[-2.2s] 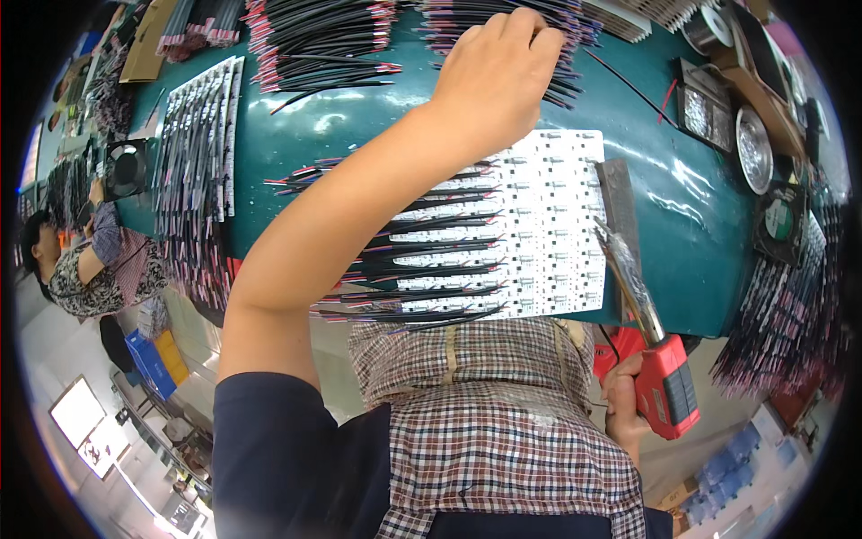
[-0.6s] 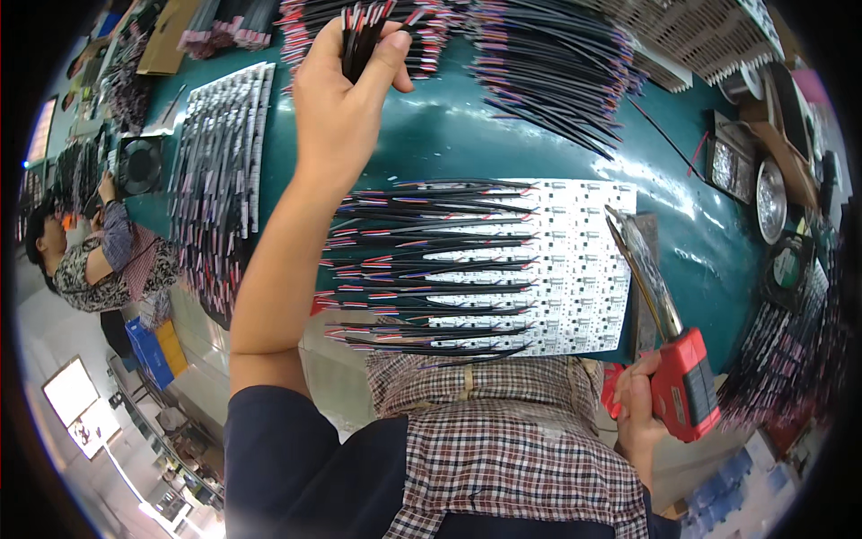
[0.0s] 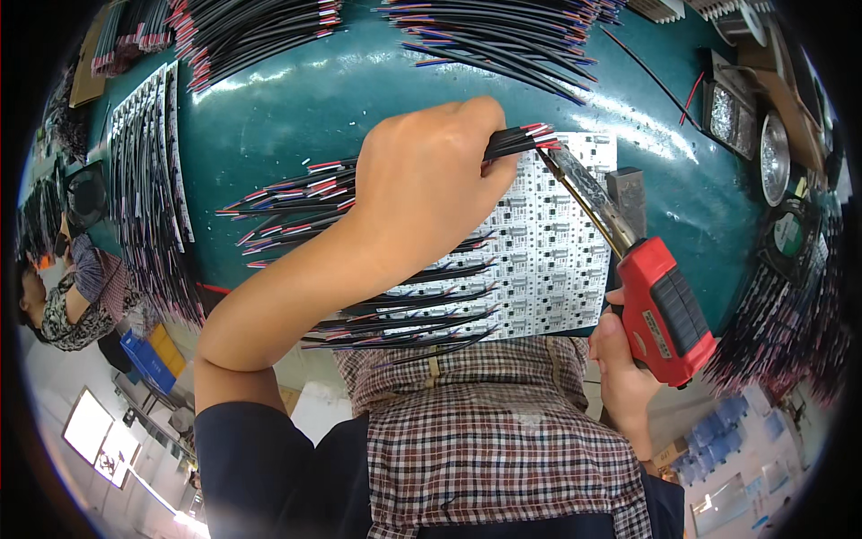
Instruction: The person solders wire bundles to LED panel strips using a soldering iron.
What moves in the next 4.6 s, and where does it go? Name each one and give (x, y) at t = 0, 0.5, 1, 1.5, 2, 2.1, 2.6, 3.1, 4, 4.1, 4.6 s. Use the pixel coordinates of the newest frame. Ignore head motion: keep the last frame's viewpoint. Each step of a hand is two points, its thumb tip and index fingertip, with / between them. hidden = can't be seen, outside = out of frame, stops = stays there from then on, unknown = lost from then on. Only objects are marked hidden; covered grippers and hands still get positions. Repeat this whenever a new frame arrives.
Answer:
red soldering gun: (641, 267) (639, 268) (660, 272) (646, 272) (650, 278) (646, 275) (652, 284) (643, 289) (657, 280) (658, 278) (661, 287)
bundle of black wires: (451, 154) (452, 157) (453, 159) (451, 144) (451, 138) (449, 139) (451, 137) (452, 134) (461, 148) stops
right hand: (600, 316)/(613, 295) (596, 319)/(604, 306) (605, 328)/(611, 315) (602, 325)/(612, 306) (601, 328)/(616, 311) (601, 327)/(613, 313) (602, 332)/(618, 309) (594, 334)/(606, 325) (601, 323)/(613, 309) stops

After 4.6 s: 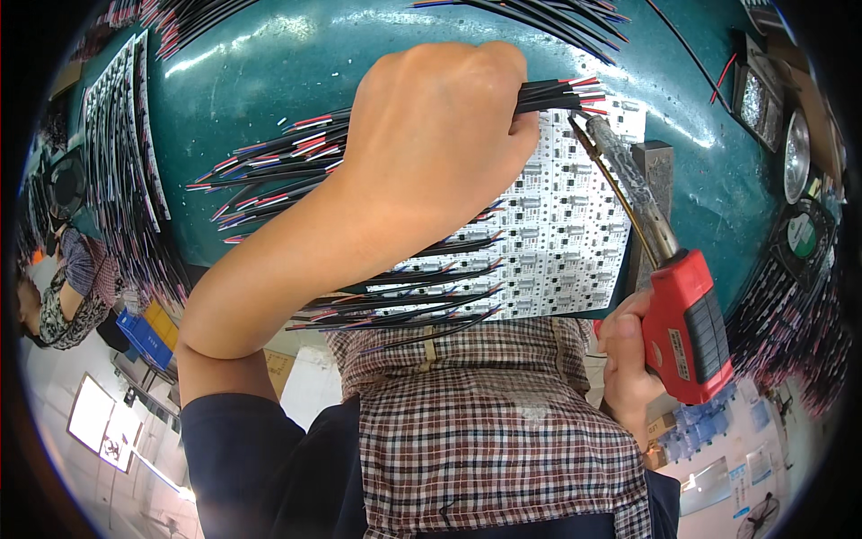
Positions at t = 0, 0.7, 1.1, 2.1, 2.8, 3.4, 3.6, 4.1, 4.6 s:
red soldering gun: (677, 276) (697, 287) (680, 290) (659, 283) (649, 276) (655, 280) (651, 280) (657, 286) (667, 290)
bundle of black wires: (470, 105) (455, 122) (447, 130) (460, 146) (465, 145) (467, 142) (462, 125) stops
left hand: (523, 109)/(494, 102) outside (511, 142)/(491, 116) (525, 137)/(500, 123) (528, 144)/(499, 123) (521, 143)/(501, 124) (516, 136)/(496, 119) stops
right hand: (611, 315)/(623, 295) (633, 323)/(642, 306) (618, 330)/(631, 310) (600, 327)/(619, 301) (596, 323)/(607, 312) (599, 329)/(619, 301) (598, 325)/(618, 296) (602, 328)/(614, 323) (610, 333)/(616, 326)

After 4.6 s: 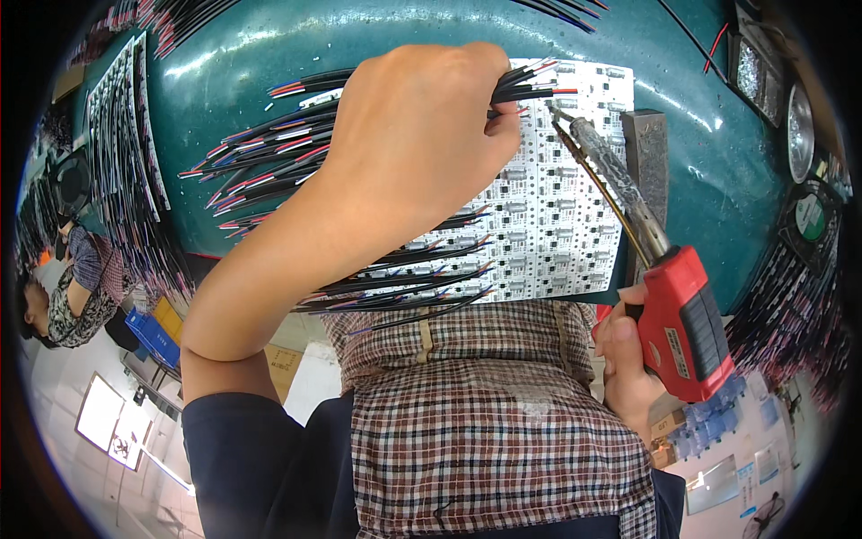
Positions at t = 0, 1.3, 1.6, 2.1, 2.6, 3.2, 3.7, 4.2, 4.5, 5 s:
red soldering gun: (672, 272) (682, 287) (677, 293) (649, 284) (638, 276) (643, 283) (643, 287) (643, 292) (639, 290) (653, 296)
bundle of black wires: (451, 100) (443, 98) (450, 71) (437, 152) (439, 152) (440, 136) (443, 130) stops
left hand: (503, 109)/(479, 94) (511, 94)/(483, 85) (487, 69)/(478, 47) (504, 146)/(471, 132) (502, 145)/(473, 136) (501, 140)/(480, 123) (501, 139)/(482, 115) (507, 131)/(479, 115) (504, 126)/(474, 120) (508, 130)/(485, 114)
right hand: (612, 318)/(620, 312) (621, 322)/(623, 319) (617, 325)/(623, 318) (598, 324)/(611, 308) (582, 324)/(590, 315) (594, 324)/(603, 311) (593, 328)/(603, 324) (592, 330)/(600, 319) (591, 327)/(598, 327) (600, 331)/(608, 321)

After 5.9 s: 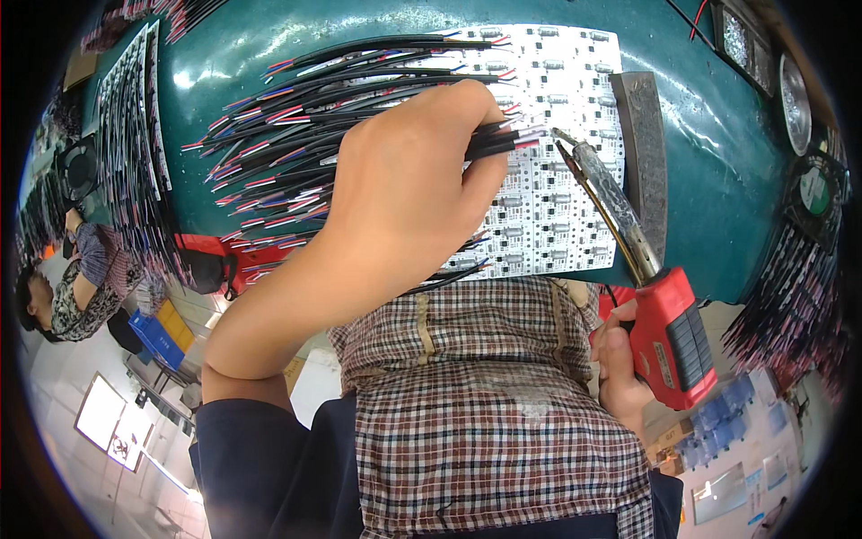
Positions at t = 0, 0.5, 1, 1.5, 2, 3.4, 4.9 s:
red soldering gun: (660, 291) (642, 283) (658, 286) (644, 283) (650, 290) (654, 293) (627, 292)
bundle of black wires: (439, 156) (443, 163) (443, 161) (439, 152) (437, 151) (436, 135) (441, 181)
left hand: (496, 145)/(479, 130) (499, 152)/(481, 135) (496, 152)/(476, 134) (493, 146)/(471, 130) (495, 144)/(474, 130) (485, 120)/(471, 116) (497, 171)/(469, 158)
right hand: (605, 330)/(616, 310) (593, 325)/(599, 317) (599, 327)/(604, 322) (594, 327)/(602, 323) (596, 330)/(606, 325) (597, 331)/(611, 310) (572, 337)/(584, 322)

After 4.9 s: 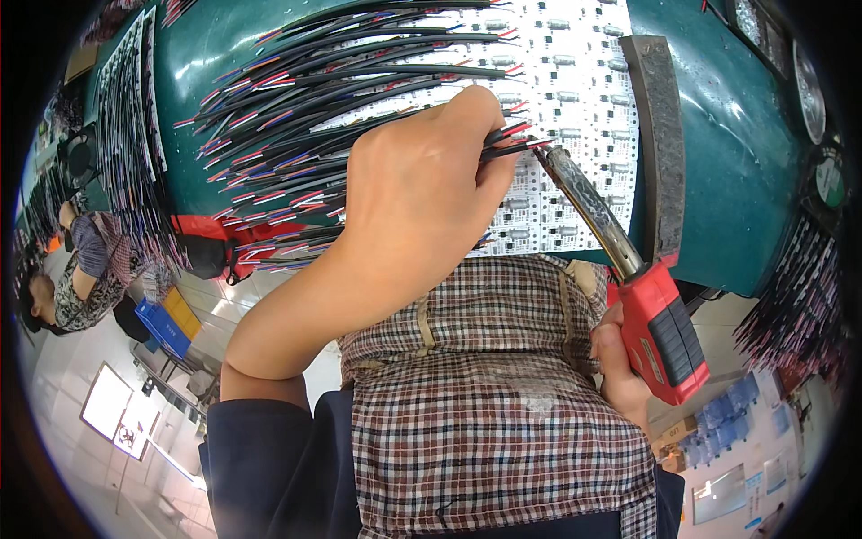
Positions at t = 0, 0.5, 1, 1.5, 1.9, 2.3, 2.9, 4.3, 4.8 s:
red soldering gun: (645, 287) (653, 290) (662, 295) (655, 292) (667, 299) (650, 294) (669, 300) (645, 291) (659, 296)
bundle of black wires: (447, 162) (448, 161) (447, 158) (446, 141) (448, 140) (450, 136) (451, 129) (440, 173) (443, 172)

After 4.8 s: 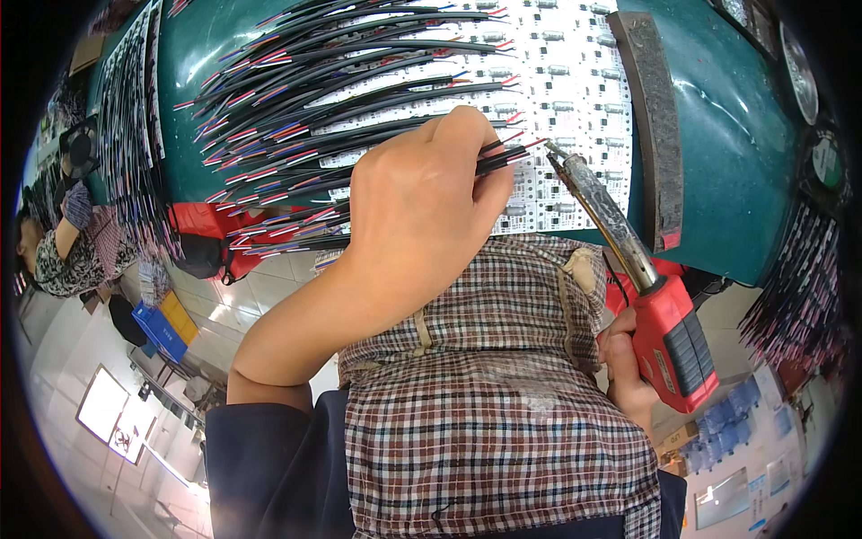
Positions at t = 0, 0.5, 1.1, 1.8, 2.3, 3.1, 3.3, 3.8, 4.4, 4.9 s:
red soldering gun: (659, 299) (645, 288) (653, 298) (654, 300) (651, 302) (667, 306) (671, 310) (653, 312) (641, 301) (652, 308)
bundle of black wires: (444, 175) (446, 170) (442, 158) (445, 143) (440, 143) (447, 91) (440, 144) (450, 196) (452, 193) (453, 187)
left hand: (506, 159)/(477, 154) (507, 156)/(478, 148) (505, 152)/(479, 145) (502, 147)/(477, 143) (501, 149)/(478, 142) (490, 84)/(473, 91) (503, 138)/(483, 136) (501, 185)/(492, 168) (496, 184)/(493, 164) (500, 178)/(491, 162)
right hand: (596, 343)/(608, 325) (590, 334)/(603, 314) (597, 339)/(609, 319) (596, 342)/(609, 320) (591, 345)/(602, 326) (605, 343)/(608, 325) (614, 340)/(616, 331) (595, 349)/(604, 330) (588, 344)/(599, 327) (602, 345)/(612, 324)

